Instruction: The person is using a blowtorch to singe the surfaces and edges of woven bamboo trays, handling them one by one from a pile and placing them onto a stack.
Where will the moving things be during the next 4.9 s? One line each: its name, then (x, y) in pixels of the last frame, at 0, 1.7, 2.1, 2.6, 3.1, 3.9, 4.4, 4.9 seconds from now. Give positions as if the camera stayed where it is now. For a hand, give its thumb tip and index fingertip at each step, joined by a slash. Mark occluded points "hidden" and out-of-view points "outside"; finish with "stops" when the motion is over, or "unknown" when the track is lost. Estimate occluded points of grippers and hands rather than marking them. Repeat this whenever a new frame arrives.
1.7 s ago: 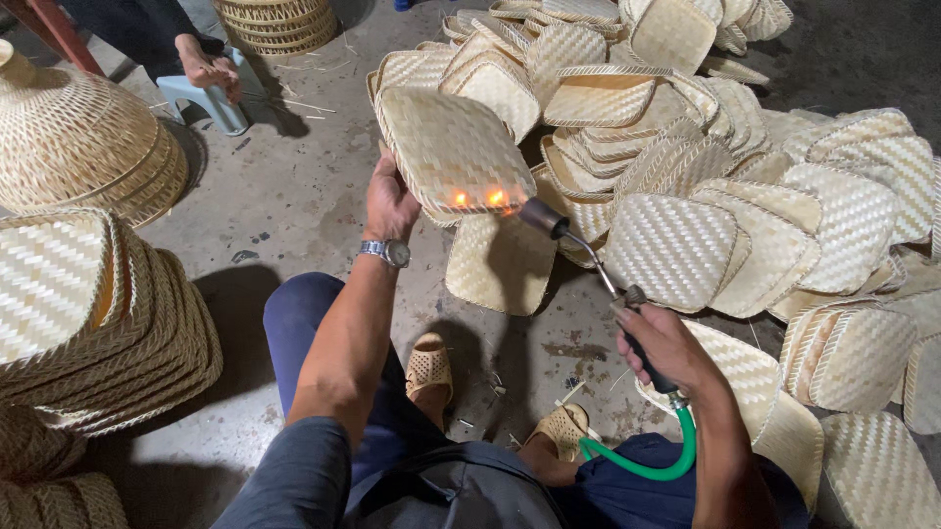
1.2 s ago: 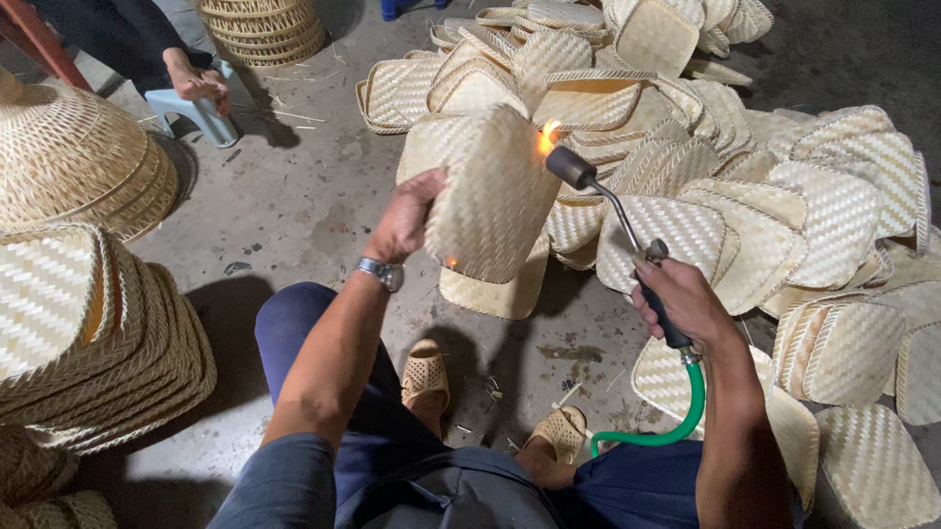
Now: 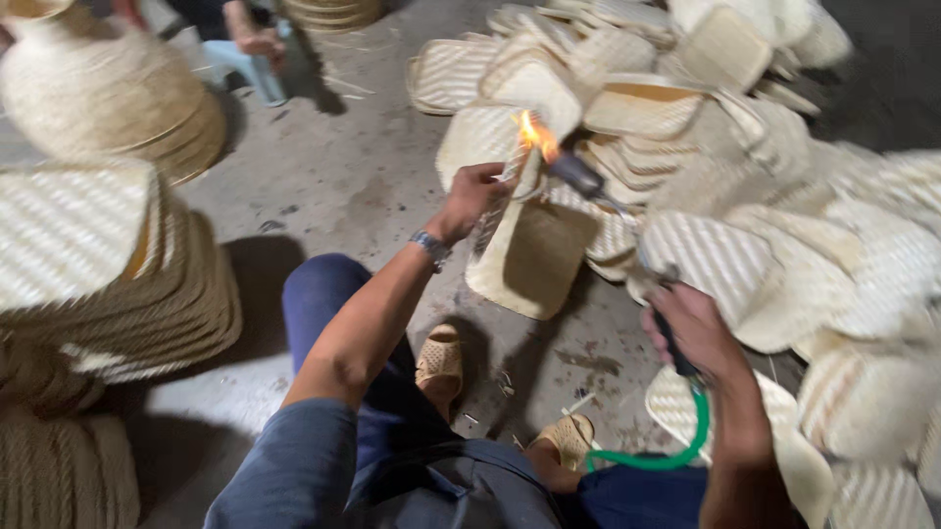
blowtorch with green hose: (632, 242) hidden hidden hidden hidden (716, 260) (715, 260) (734, 272)
square woven bamboo tray: (507, 184) (64, 216) (54, 210) (82, 202) (106, 214) stops
square woven bamboo tray: (529, 259) (529, 259) (529, 259) (529, 259) (529, 259) (529, 259) (540, 261) (586, 203)
left hand: (507, 183)/(510, 171) (185, 247)/(166, 243) (133, 214)/(83, 196) (40, 274)/outside (6, 243)/outside (494, 233)/(462, 227) (504, 260)/(487, 271) (544, 204)/(538, 213)

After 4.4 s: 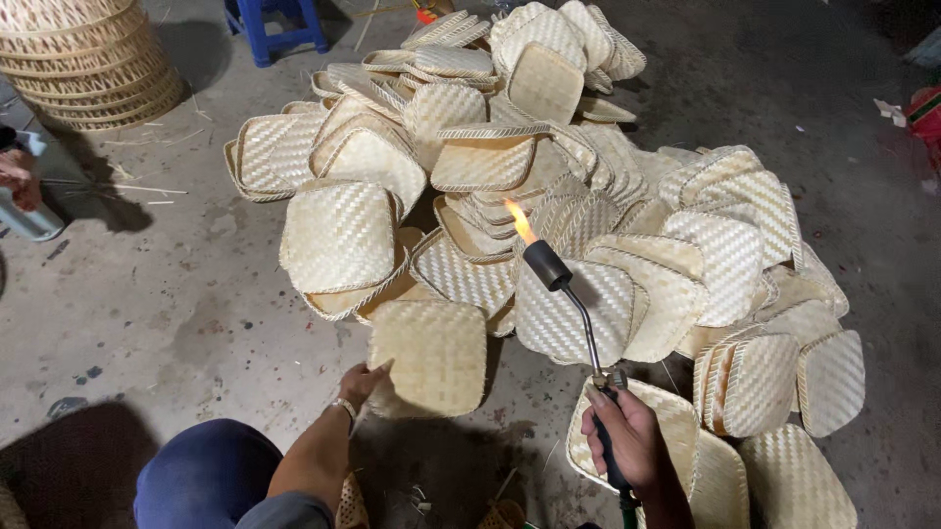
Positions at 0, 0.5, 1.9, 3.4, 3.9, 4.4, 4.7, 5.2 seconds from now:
blowtorch with green hose: (591, 341) (611, 347) (520, 333) (531, 381) (508, 389) (471, 391) (497, 355) (434, 386)
square woven bamboo tray: (428, 357) (450, 306) (348, 264) (331, 221) (324, 213) (343, 227) (355, 247) (351, 232)
left hand: (392, 359)/(378, 373) (412, 305)/(409, 312) (282, 248)/(292, 255) (232, 226)/(261, 218) (232, 229)/(260, 221) (255, 230)/(278, 224) (274, 238)/(295, 243) (290, 243)/(309, 237)
right hand: (598, 393)/(590, 409) (617, 396)/(608, 407) (533, 377)/(529, 397) (547, 424)/(549, 459) (527, 433)/(528, 464) (494, 425)/(498, 451) (501, 392)/(501, 413) (450, 424)/(465, 457)

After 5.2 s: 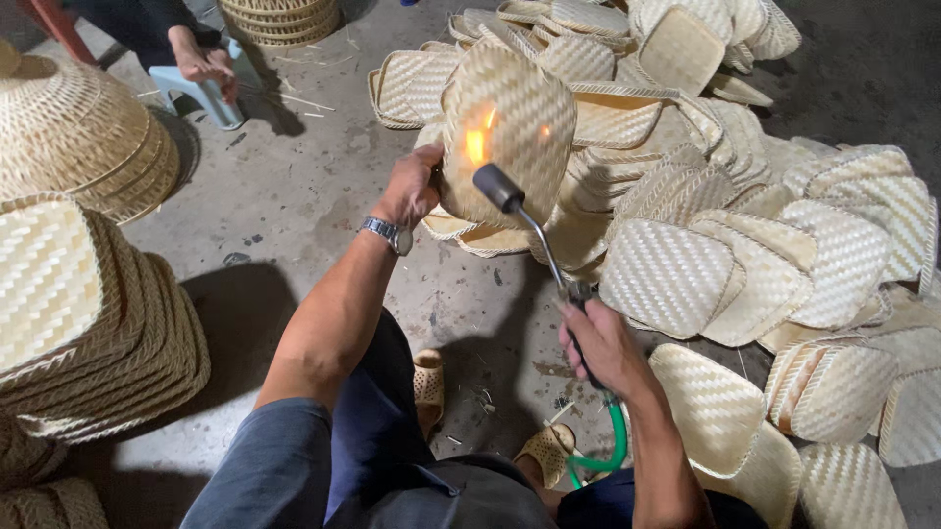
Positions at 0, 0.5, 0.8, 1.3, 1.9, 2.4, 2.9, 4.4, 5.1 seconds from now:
blowtorch with green hose: (556, 272) (628, 282) (610, 240) (566, 270) (603, 245) (603, 200) (760, 224) (647, 247) (649, 254)
square woven bamboo tray: (504, 135) (497, 148) (517, 180) (479, 152) (475, 161) (520, 217) (604, 263) (533, 183) (528, 165)
left hand: (440, 145)/(455, 144) (421, 144)/(440, 136) (461, 162)/(469, 166) (450, 145)/(468, 140) (477, 159)/(485, 154) (544, 210)/(546, 211) (523, 217)/(513, 187) (472, 170)/(475, 172) (461, 156)/(464, 158)
right hand: (566, 303)/(569, 336) (630, 315)/(622, 336) (623, 276)/(617, 305) (582, 310)/(590, 345) (581, 295)/(591, 307) (569, 252)/(604, 252) (702, 265)/(721, 278) (634, 275)/(629, 297) (640, 281)/(636, 306)

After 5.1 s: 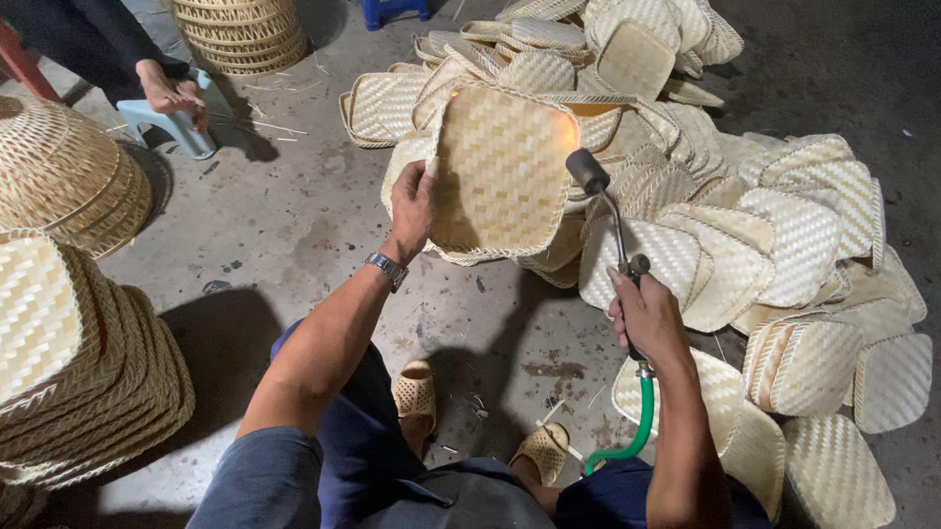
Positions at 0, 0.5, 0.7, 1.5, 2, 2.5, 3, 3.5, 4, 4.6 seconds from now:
blowtorch with green hose: (620, 247) (593, 300) (599, 282) (675, 237) (674, 234) (583, 269) (553, 291) (574, 280) (578, 285) (603, 297)
square woven bamboo tray: (500, 172) (486, 145) (494, 150) (555, 182) (544, 291) (527, 222) (462, 133) (452, 125) (455, 139) (450, 164)
left hand: (434, 167)/(438, 169) (414, 156)/(420, 155) (419, 159)/(425, 158) (457, 194)/(463, 178) (478, 193)/(486, 188) (455, 185)/(466, 186) (382, 145)/(389, 141) (368, 139)/(373, 133) (364, 135)/(370, 130) (363, 123)/(373, 121)
right hand: (614, 273)/(613, 298) (598, 333)/(601, 360) (601, 310)/(600, 336) (626, 253)/(637, 267) (635, 277)/(656, 284) (602, 305)/(595, 327) (562, 331)/(565, 355) (576, 324)/(577, 339) (595, 319)/(598, 341) (616, 330)/(623, 358)

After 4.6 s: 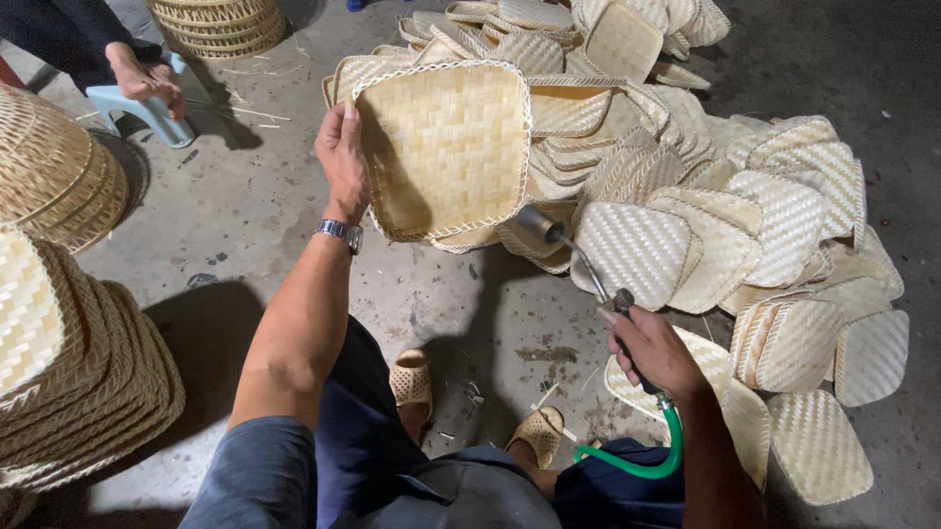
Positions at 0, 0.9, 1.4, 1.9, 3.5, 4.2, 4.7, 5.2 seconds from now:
blowtorch with green hose: (598, 284) (630, 236) (630, 236) (601, 268) (565, 194) (607, 198) hidden hidden
square woven bamboo tray: (443, 151) (448, 175) (453, 175) (463, 172) (457, 127) outside outside outside
left hand: (352, 110)/(363, 108) (382, 119)/(389, 115) (389, 120)/(394, 117) (386, 125)/(395, 124) (356, 123)/(365, 122) outside outside outside
right hand: (612, 316)/(618, 343) (638, 268)/(636, 298) (634, 267)/(633, 296) (607, 305)/(599, 324) (569, 234)/(570, 261) (576, 259)/(576, 278) unknown

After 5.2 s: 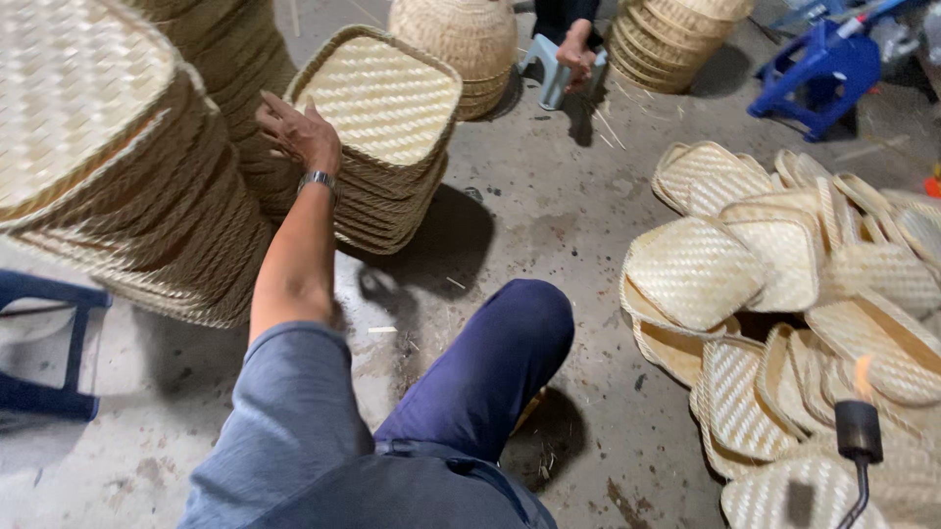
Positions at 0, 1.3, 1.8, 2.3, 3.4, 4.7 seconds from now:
square woven bamboo tray: hidden (679, 254) (701, 244) (718, 236) (743, 414) (743, 414)
nested woven bamboo trays: hidden (780, 288) (780, 288) (780, 288) (712, 292) (720, 289)
left hand: (313, 105)/(264, 92) (648, 259)/(631, 274) (671, 249)/(658, 262) (699, 246)/(680, 234) (632, 299)/(607, 294) (605, 306)/(603, 308)

